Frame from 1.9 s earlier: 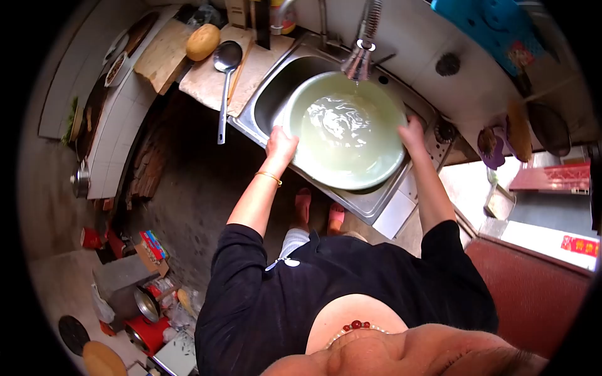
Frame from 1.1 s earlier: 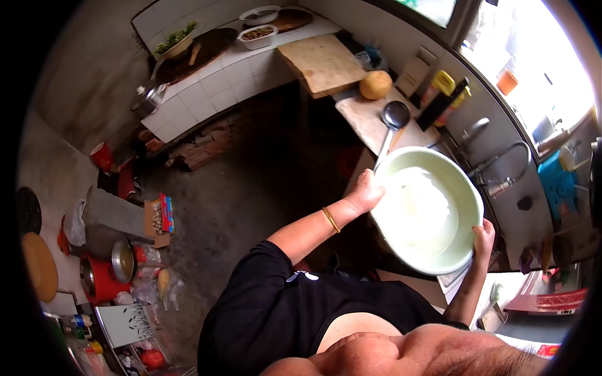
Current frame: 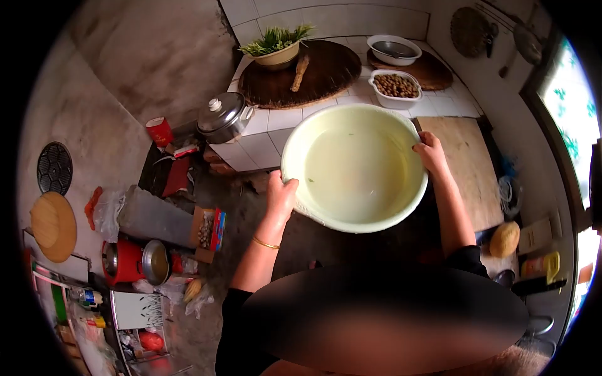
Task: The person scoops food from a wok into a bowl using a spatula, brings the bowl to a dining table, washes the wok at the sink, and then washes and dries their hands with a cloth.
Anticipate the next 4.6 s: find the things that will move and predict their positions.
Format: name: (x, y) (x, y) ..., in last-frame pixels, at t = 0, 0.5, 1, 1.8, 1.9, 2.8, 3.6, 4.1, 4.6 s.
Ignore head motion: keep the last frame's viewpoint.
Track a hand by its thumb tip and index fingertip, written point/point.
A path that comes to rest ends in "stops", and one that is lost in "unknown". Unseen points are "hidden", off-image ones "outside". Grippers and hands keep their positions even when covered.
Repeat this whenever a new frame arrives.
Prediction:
pale green plastic basin: (355, 167) (325, 93) (325, 68) (319, 65) stops
steel pot lid with white knob: (219, 112) (219, 112) (219, 112) (223, 111) (224, 113) (184, 232) (236, 313) (189, 252) (203, 121)
bamboo steamer mat: hidden hidden hidden hidden hidden (217, 104) (226, 126) (215, 72) (283, 80)
left hand: (292, 181)/(295, 176) (280, 104)/(280, 103) (294, 75)/(288, 77) (216, 99)/(211, 98) (216, 102)/(213, 101) (173, 226)/(168, 231) (221, 313)/(226, 318) (176, 249)/(177, 255) (194, 113)/(189, 112)
right hand: (416, 147)/(415, 137) (370, 77)/(370, 73) (361, 55)/(362, 51) (343, 44)/(340, 39) (343, 47)/(338, 42) (293, 88)/(287, 84) (225, 124)/(215, 124) (224, 71)/(222, 67) (303, 79)/(296, 74)

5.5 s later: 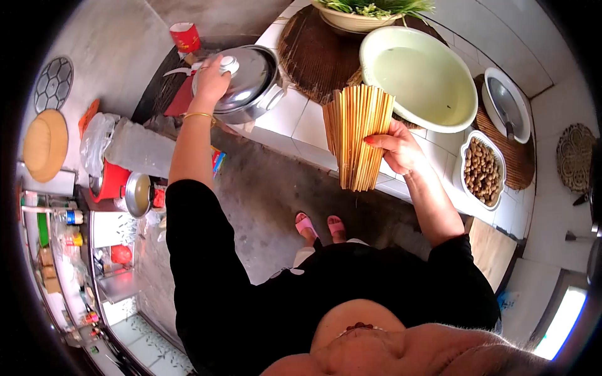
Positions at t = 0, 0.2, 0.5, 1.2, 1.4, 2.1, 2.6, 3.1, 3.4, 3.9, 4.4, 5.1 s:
bamboo steamer mat: (358, 134) (335, 123) (181, 187) (144, 330) (147, 354) (124, 344) (118, 348) (93, 340) (80, 332) (67, 327) (57, 303) (57, 303)
left hand: (227, 71)/(220, 55) (196, 115)/(212, 107) (168, 219)/(178, 196) (152, 349)/(150, 336) (151, 362)/(146, 352) (131, 354)/(130, 352) (125, 358)/(123, 357) (120, 355)/(120, 353) (132, 360)/(132, 358) (139, 356)/(140, 355) (123, 343)/(124, 343) (133, 348)/(133, 348)
right hand: (369, 142)/(362, 124) (343, 138)/(337, 121) (207, 204)/(194, 196) (144, 329)/(139, 327) (140, 350)/(137, 350) (118, 335)/(119, 334) (111, 339)/(110, 338) (90, 337)/(89, 336) (77, 328)/(76, 326) unknown

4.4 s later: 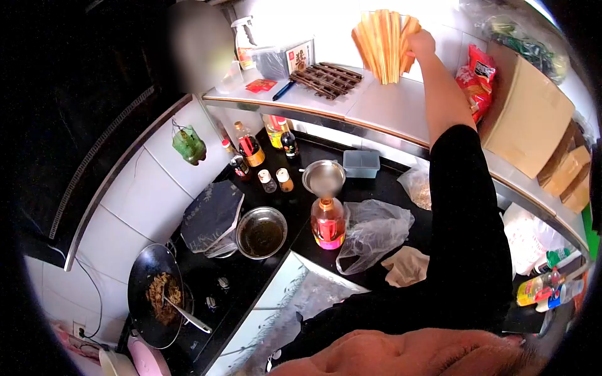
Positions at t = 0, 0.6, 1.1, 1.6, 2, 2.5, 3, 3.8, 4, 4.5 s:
bamboo steamer mat: (385, 44) (393, 47) (389, 48) (377, 63) stops
shiny steel serving bowl: (324, 177) (324, 177) (324, 177) (324, 177) (324, 177) (324, 177) (324, 177) (323, 177) (319, 173) (295, 156)
left hand: (276, 346)/(277, 346) (276, 373)/(276, 375) outside outside outside outside outside outside outside (186, 363)/(186, 356)
right hand: (408, 33)/(410, 36) (410, 40)/(428, 36) (395, 34)/(404, 26) (326, 23)/(328, 11) (241, 266)/(229, 257) (286, 326)/(286, 321) (348, 208)/(344, 206) (335, 181)/(336, 182) (333, 178)/(334, 178) (323, 163)/(323, 165)

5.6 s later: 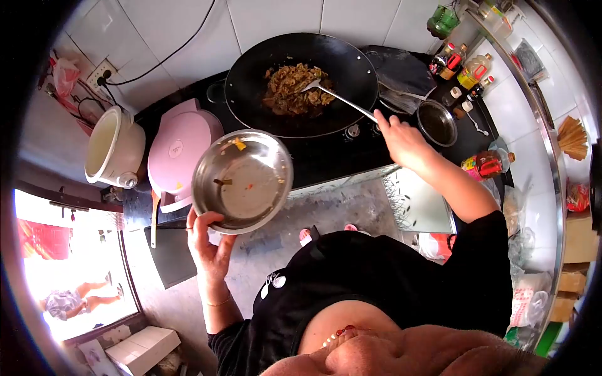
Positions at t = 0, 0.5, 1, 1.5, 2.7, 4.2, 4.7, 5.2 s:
shiny steel serving bowl: (242, 181) (217, 172) (249, 136) (266, 106) (264, 72) (228, 102) (225, 103) (231, 103)
long steel spatula: (344, 100) (360, 67) (358, 69) (340, 72) (349, 37) (335, 36) (328, 78) (329, 54)
left hand: (239, 229)/(219, 217) (217, 217)/(199, 208) (257, 177)/(235, 175) (269, 141)/(255, 130) (265, 100)/(255, 95) (231, 136)/(218, 133) stops
right hand: (396, 141)/(383, 113) (425, 67)/(410, 60) (384, 64)/(385, 70) (377, 74)/(381, 78) (428, 43)/(406, 24) (379, 17)/(375, 16) (366, 69)/(363, 73) (380, 57)/(374, 58)

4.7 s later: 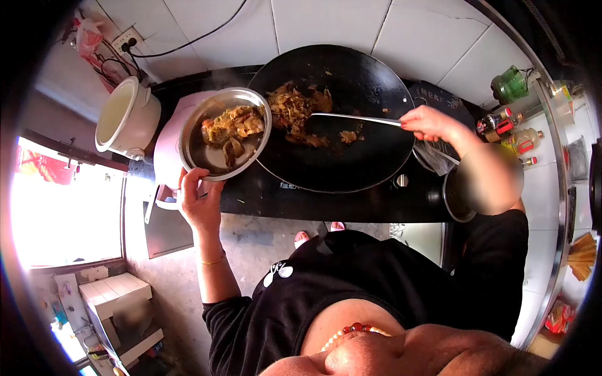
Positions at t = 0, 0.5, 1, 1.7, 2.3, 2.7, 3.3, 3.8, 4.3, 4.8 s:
shiny steel serving bowl: (226, 133) (231, 135) (286, 95) (283, 98) (237, 129) (221, 144) (239, 134) (271, 108) (266, 114) (220, 141)
long steel spatula: (359, 118) (367, 94) (386, 100) (396, 89) (410, 123) (353, 112) (360, 92) (385, 119) (397, 90) (420, 127)
left hand: (222, 178)/(206, 172) (226, 177)/(211, 169) (278, 132)/(263, 124) (273, 137)/(259, 129) (233, 171)/(219, 167) (222, 186)/(206, 185) (234, 175)/(218, 170) (263, 149)/(246, 144) (253, 157)/(239, 151) (212, 188)/(201, 183)
right hand: (405, 126)/(400, 127) (426, 122)/(419, 119) (464, 148)/(461, 120) (484, 164)/(487, 134) (459, 133)/(460, 136) (392, 128)/(391, 132) (423, 135)/(415, 122) (467, 175)/(467, 153) (477, 169)/(477, 144) (475, 112)/(478, 119)

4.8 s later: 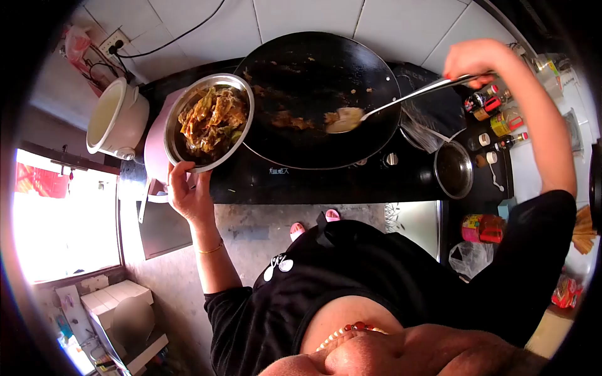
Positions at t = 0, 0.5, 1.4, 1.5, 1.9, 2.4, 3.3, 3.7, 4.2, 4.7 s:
shiny steel serving bowl: (209, 122) (192, 129) (207, 178) (211, 183) (228, 183) (231, 181) (232, 180) (236, 177) (234, 177) (229, 183)
long steel spatula: (404, 98) (350, 114) (324, 31) (316, 37) (298, 73) (219, 100) (189, 148) (367, 43) (305, 67) (227, 115)
left hand: (203, 169)/(192, 164) (193, 178)/(176, 173) (211, 218)/(194, 216) (214, 221)/(198, 217) (226, 216)/(213, 212) (231, 210)/(217, 204) (232, 206)/(219, 201) (235, 207)/(222, 202) (235, 209)/(223, 203) (231, 213)/(218, 209)
right hand: (456, 79)/(460, 86) (409, 106)/(405, 113) (377, 20)/(378, 22) (365, 28)/(369, 30) (366, 48)/(353, 35) (232, 65)/(234, 59) (217, 88)/(216, 61) (449, 8)/(439, 1) (361, 32)/(359, 33) (303, 18)/(292, 12)

